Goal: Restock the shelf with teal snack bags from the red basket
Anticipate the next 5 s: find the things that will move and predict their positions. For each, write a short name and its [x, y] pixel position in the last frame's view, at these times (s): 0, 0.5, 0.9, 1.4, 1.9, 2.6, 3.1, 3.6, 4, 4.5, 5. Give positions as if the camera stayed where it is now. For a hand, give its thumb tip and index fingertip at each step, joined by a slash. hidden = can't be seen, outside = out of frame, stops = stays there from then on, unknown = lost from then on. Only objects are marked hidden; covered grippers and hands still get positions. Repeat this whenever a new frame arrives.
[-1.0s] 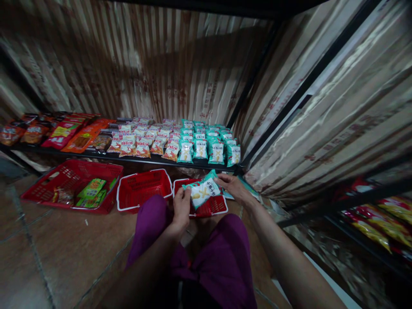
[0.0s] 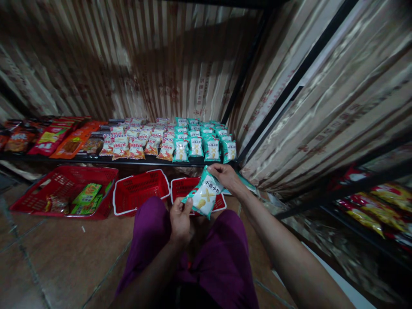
teal snack bag: [205, 195] [210, 195] [206, 195] [196, 183] [202, 186] [208, 197] [209, 195] [208, 196] [208, 199] [213, 193] [213, 187]
left hand: [192, 198]/[190, 202] [198, 204]/[197, 203] [204, 190]/[206, 190] [192, 177]/[195, 178] [198, 180]/[200, 181] [205, 174]/[201, 175] [202, 171]/[198, 176] [201, 173]/[199, 174] [201, 174]/[198, 176] [199, 170]/[198, 172] [201, 167]/[201, 169]
right hand: [206, 168]/[209, 174] [200, 172]/[208, 176] [194, 166]/[196, 169] [209, 195]/[211, 196] [209, 199]/[212, 196] [222, 208]/[223, 202] [222, 210]/[224, 204] [232, 206]/[229, 211] [229, 207]/[231, 212] [235, 204]/[236, 205] [234, 207]/[233, 207]

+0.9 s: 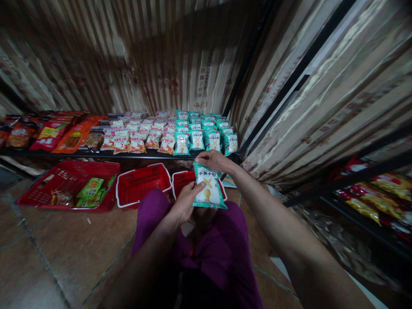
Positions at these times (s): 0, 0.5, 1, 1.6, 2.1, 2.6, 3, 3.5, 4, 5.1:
teal snack bag: [209, 186] [199, 175] [204, 178] [211, 188] [211, 187] [210, 188] [210, 190] [215, 184] [215, 179] [210, 182]
left hand: [206, 181]/[208, 182] [194, 170]/[197, 171] [201, 172]/[202, 173] [207, 166]/[203, 167] [204, 163]/[200, 168] [203, 165]/[201, 166] [203, 166]/[200, 168] [201, 162]/[200, 164] [204, 159]/[203, 162] [205, 163]/[200, 161]
right hand: [196, 159]/[198, 162] [211, 187]/[213, 188] [211, 190]/[214, 188] [224, 199]/[225, 193] [224, 200]/[226, 195] [234, 196]/[231, 201] [231, 198]/[233, 202] [237, 195]/[238, 196] [236, 197]/[235, 198] [215, 198]/[214, 183]

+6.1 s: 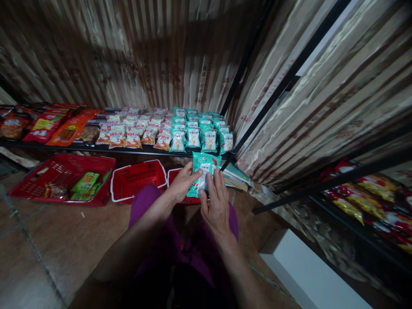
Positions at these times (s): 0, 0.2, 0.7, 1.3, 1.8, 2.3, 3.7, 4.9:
teal snack bag: [204, 173] [202, 174] [195, 172] [195, 172] [199, 174] [204, 178] [199, 179] [198, 154]
left hand: [206, 172]/[205, 163] [204, 171]/[202, 166] [197, 163]/[195, 163] [197, 167]/[195, 165] [196, 169]/[196, 164] [197, 173]/[200, 168] [198, 174]/[197, 178] [197, 156]/[193, 152]
right hand: [202, 191]/[210, 174] [201, 191]/[207, 173] [193, 195]/[202, 175] [199, 192]/[201, 174] [195, 190]/[205, 172] [197, 188]/[208, 174] [202, 187]/[203, 181] [200, 161]/[200, 158]

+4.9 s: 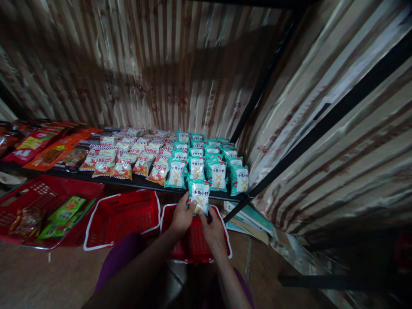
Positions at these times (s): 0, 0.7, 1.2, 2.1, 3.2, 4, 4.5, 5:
teal snack bag: [199, 197] [199, 179] [199, 177] stops
left hand: [196, 201]/[192, 192] [196, 188]/[190, 177] [197, 188]/[191, 174] [194, 193]/[191, 176] [195, 189]/[192, 176] [197, 197]/[196, 185] [196, 196]/[194, 181] [194, 195]/[193, 182]
right hand: [200, 210]/[201, 203] [201, 188]/[203, 186] [202, 187]/[203, 184] [200, 195]/[205, 182] [201, 194]/[204, 181] [202, 196]/[205, 181] [201, 196]/[204, 181] [203, 192]/[204, 180]

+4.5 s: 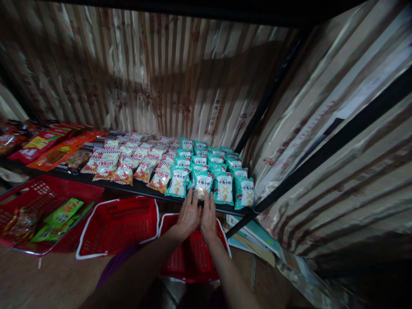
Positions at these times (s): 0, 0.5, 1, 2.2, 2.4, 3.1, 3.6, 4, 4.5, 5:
left hand: [198, 208]/[196, 191] [196, 206]/[195, 192] [195, 206]/[195, 192] [166, 187]/[164, 174] [164, 185]/[163, 173] [165, 177]/[162, 170] [152, 172]/[149, 164] [149, 173]/[147, 163] [150, 170]/[142, 162] [181, 202]/[188, 193]
right hand: [203, 208]/[206, 191] [205, 203]/[206, 190] [201, 198]/[211, 189] [199, 195]/[210, 188] [199, 195]/[210, 188] [199, 195]/[210, 188] [197, 194]/[209, 188] [197, 193]/[210, 188] [198, 194]/[209, 188] [203, 195]/[213, 190]

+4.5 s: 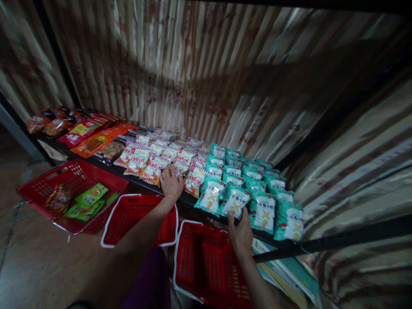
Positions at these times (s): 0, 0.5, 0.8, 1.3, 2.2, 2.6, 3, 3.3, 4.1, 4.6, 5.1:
teal snack bag: [235, 202] [240, 206] stops
left hand: [179, 174]/[173, 165] [211, 218]/[220, 209] [210, 211]/[217, 200] [211, 205]/[216, 196] [209, 205]/[217, 195] [196, 186]/[199, 175] [196, 184]/[195, 175] [197, 185]/[195, 175] [218, 209]/[223, 201] [228, 215]/[224, 206] [229, 214]/[227, 207]
right hand: [231, 213]/[243, 208] [238, 217]/[249, 212] [238, 220]/[246, 215] [237, 218]/[245, 211] [238, 218]/[244, 211] [237, 216]/[245, 210] [237, 216]/[244, 210] [236, 216]/[244, 210] [238, 216]/[246, 209] [240, 220]/[245, 209] [247, 222]/[240, 215]

